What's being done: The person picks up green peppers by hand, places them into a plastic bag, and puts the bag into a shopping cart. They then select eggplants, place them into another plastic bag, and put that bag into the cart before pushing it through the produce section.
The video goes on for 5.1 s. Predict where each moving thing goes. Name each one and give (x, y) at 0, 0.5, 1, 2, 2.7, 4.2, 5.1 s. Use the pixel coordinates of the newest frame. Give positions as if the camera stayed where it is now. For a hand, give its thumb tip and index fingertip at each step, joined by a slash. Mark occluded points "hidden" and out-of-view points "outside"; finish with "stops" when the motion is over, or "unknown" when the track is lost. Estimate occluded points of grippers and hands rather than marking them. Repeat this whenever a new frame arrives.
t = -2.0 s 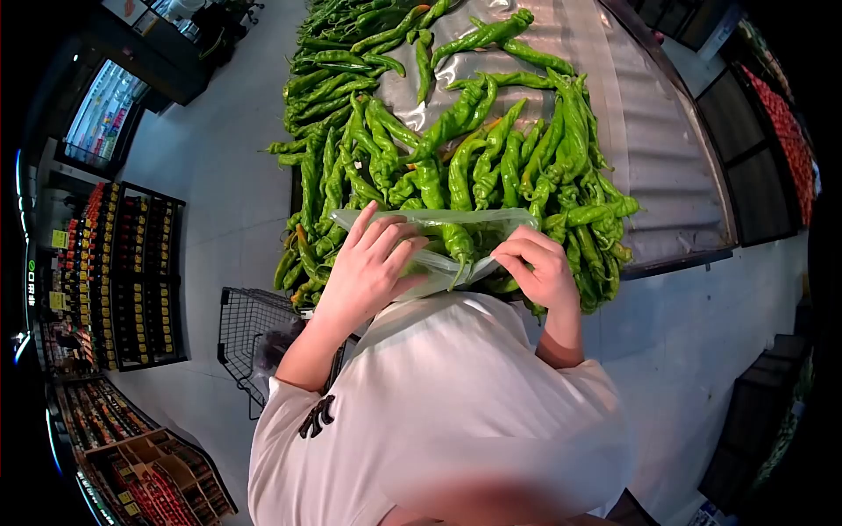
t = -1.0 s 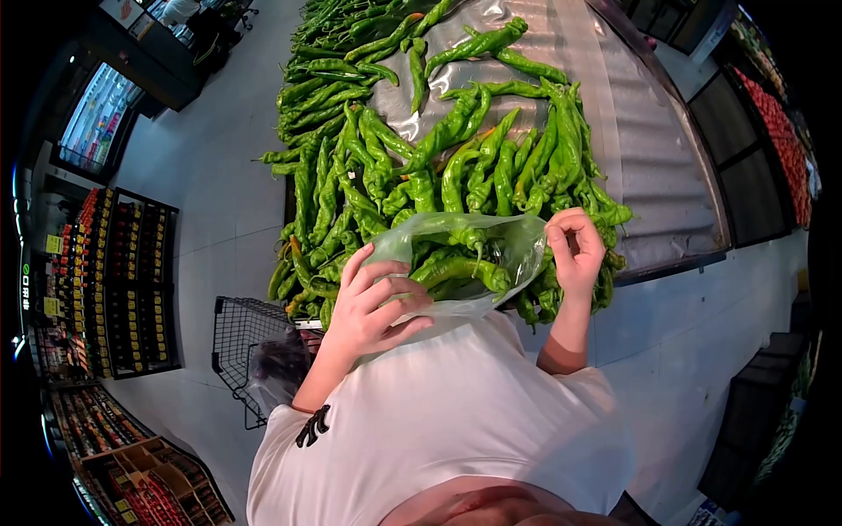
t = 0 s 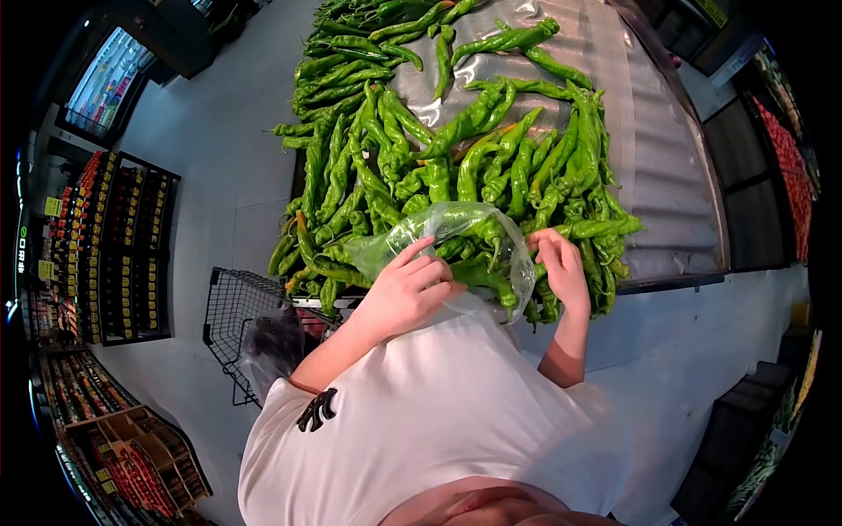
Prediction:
clear plastic produce bag: (454, 252) (445, 266) (441, 271) (481, 235) (481, 229) (458, 222) (474, 232)
long green pepper with curved tip: (521, 178) (521, 178) (521, 178) (521, 178) (521, 178) (526, 162) (537, 153)
left hand: (443, 296)/(452, 291) (391, 251)/(397, 247) (398, 315)/(398, 308) (415, 189)/(413, 207) (455, 264)/(440, 235) (416, 246)/(412, 241) (429, 248)/(428, 245)
right hand: (537, 240)/(536, 242) (494, 281)/(486, 294) (495, 272)/(496, 299) (551, 202)/(546, 239) (474, 265)/(490, 244) (510, 164)/(539, 136) (532, 157)/(555, 130)

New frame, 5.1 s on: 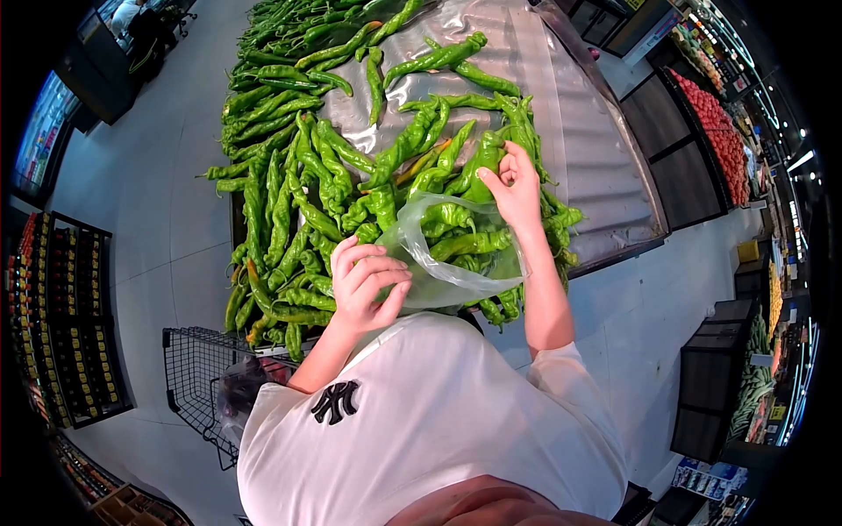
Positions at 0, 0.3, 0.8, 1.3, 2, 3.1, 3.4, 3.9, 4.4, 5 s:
clear plastic produce bag: (445, 256) (449, 253) (451, 243) (445, 234) (441, 247) stops
long green pepper with curved tip: (483, 168) (525, 191) (461, 265) (457, 269) (552, 247) (451, 242) (458, 235) hidden hidden hidden
left hand: (404, 279)/(403, 277) (402, 276)/(398, 270) (405, 289)/(379, 235) (417, 295)/(400, 251) (406, 243)/(429, 214) (398, 255)/(410, 255) (388, 253)/(400, 255) (386, 256)/(396, 260) (387, 253)/(398, 254) (382, 257)/(395, 257)
right hand: (480, 173)/(498, 145) (575, 194)/(601, 171) (529, 260)/(542, 224) (521, 268)/(529, 228) (631, 271)/(626, 250) (465, 228)/(463, 212) (490, 159)/(487, 155) (443, 194)/(445, 186) (466, 233)/(464, 230) (474, 157)/(487, 146)

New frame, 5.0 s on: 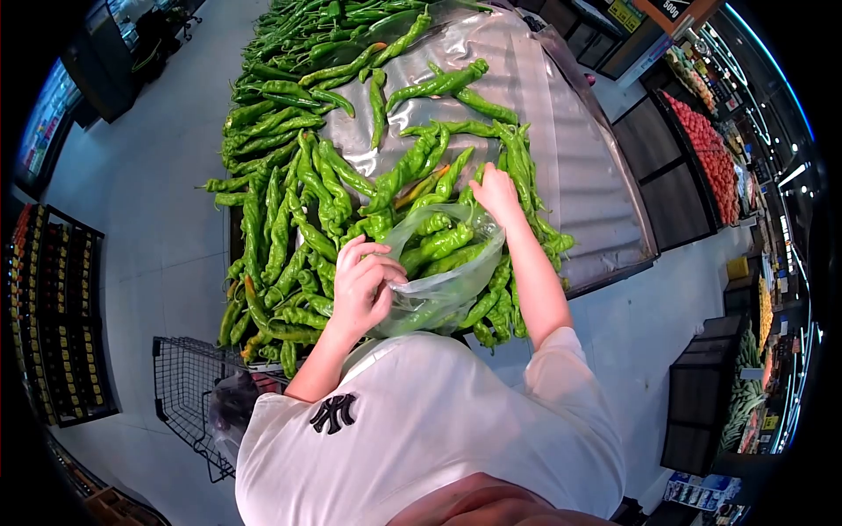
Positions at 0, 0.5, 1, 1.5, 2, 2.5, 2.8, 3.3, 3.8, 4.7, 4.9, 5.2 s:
clear plastic produce bag: (438, 272) (445, 273) (445, 282) (438, 275) (450, 253) (446, 273) (421, 263) (427, 285) (423, 288) (443, 281) stops
thick wrinkled green pepper: hidden hidden (481, 194) (503, 172) (415, 217) (430, 223) (514, 270) (499, 239) (445, 242) hidden hidden hidden
left hand: (383, 282)/(397, 283) (386, 286)/(402, 284) (386, 289)/(402, 289) (398, 281)/(410, 266) (432, 304)/(428, 256) (426, 295)/(429, 260) (447, 322)/(461, 285) (393, 290)/(397, 281) (395, 296)/(401, 286) (410, 289)/(421, 276) (412, 283)/(418, 272) (400, 272)/(405, 260)
right hand: (472, 184)/(484, 174) (455, 183)/(478, 167) (457, 187)/(477, 176) (496, 191)/(505, 174) (443, 305)/(429, 309) (487, 295)/(477, 294) (514, 287)/(516, 238) (533, 228)/(537, 199) (441, 256)/(449, 213) (480, 239)/(500, 241) (486, 238)/(494, 242) (487, 244)/(494, 231)

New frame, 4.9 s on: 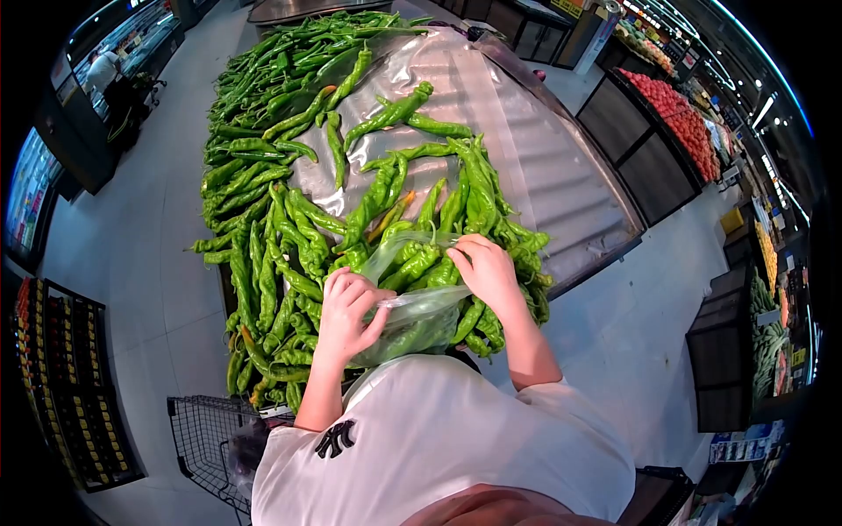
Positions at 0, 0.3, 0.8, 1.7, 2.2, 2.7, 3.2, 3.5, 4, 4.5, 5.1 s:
clear plastic produce bag: (410, 300) (413, 298) (416, 291) (405, 295) (407, 293) (401, 296) (398, 293) (378, 299) stops
long slender green pepper: (430, 204) (430, 204) (430, 204) (430, 204) (430, 204) (429, 203) (440, 172) (365, 234) (315, 291) (396, 305) (405, 283)
left hand: (385, 307)/(388, 296) (373, 299)/(375, 287) (356, 306)/(350, 292) (341, 291)/(344, 288) (342, 290)/(345, 287) (340, 291)/(343, 288) (338, 291)/(341, 285) (323, 311)/(324, 284) (311, 328)/(322, 304) (362, 349)/(356, 317) (332, 324)/(342, 325)
right hand: (451, 253)/(461, 255) (451, 257)/(456, 243) (480, 289)/(486, 281) (459, 306)/(459, 304) (490, 242)/(493, 239) (416, 207)/(439, 186) (433, 168)/(437, 158) (367, 304)/(348, 299) (357, 337)/(347, 326) (416, 294)/(411, 271) (477, 252)/(454, 234)

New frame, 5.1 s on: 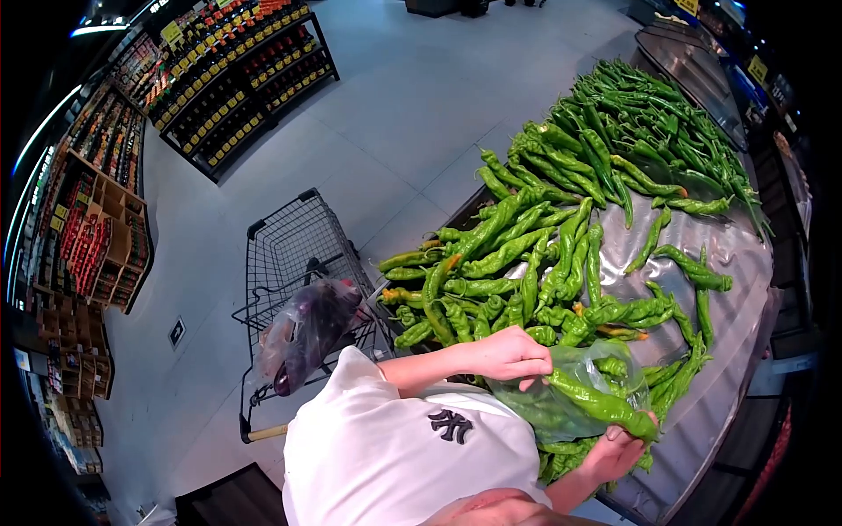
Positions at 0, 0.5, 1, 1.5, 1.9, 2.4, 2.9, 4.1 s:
clear plastic produce bag: (575, 392) (575, 392) (575, 392) (579, 402) (583, 411) (597, 427) (585, 414) (586, 414)
long slender green pepper: (599, 402) (593, 425) (595, 444) (678, 445) (623, 412) (620, 435) (599, 397) hidden
left hand: (547, 372)/(545, 377) (552, 371)/(538, 388) (542, 416)/(553, 406) (579, 366)/(604, 372) (574, 394)/(578, 395) (558, 418)/(560, 421) (566, 399)/(569, 400) (531, 367)/(541, 376)
right hand: (644, 443)/(648, 412) (610, 462)/(619, 453) (620, 476)/(637, 463) (689, 488)/(702, 476) (639, 418)/(662, 409) (649, 453)/(655, 444) (609, 410)/(623, 400) (611, 435)/(625, 437)

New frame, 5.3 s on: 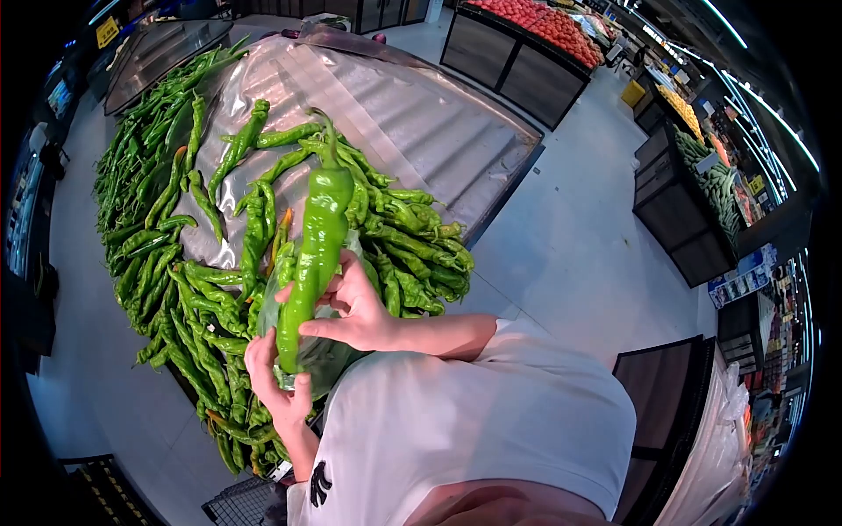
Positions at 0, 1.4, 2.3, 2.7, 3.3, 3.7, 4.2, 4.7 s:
clear plastic produce bag: (316, 329) (292, 339) (303, 326) (310, 319) stops
large long-stemmed green pepper: (316, 250) (364, 231) (313, 279) (316, 272) stops
left hand: (298, 364)/(272, 335) (290, 352)/(279, 338) (323, 313)/(315, 315) (311, 320)/(307, 319) stops
right hand: (304, 329)/(308, 257) (453, 164)/(424, 159) (330, 254)/(343, 263) (351, 279)/(346, 261) (354, 281)/(347, 265) stops

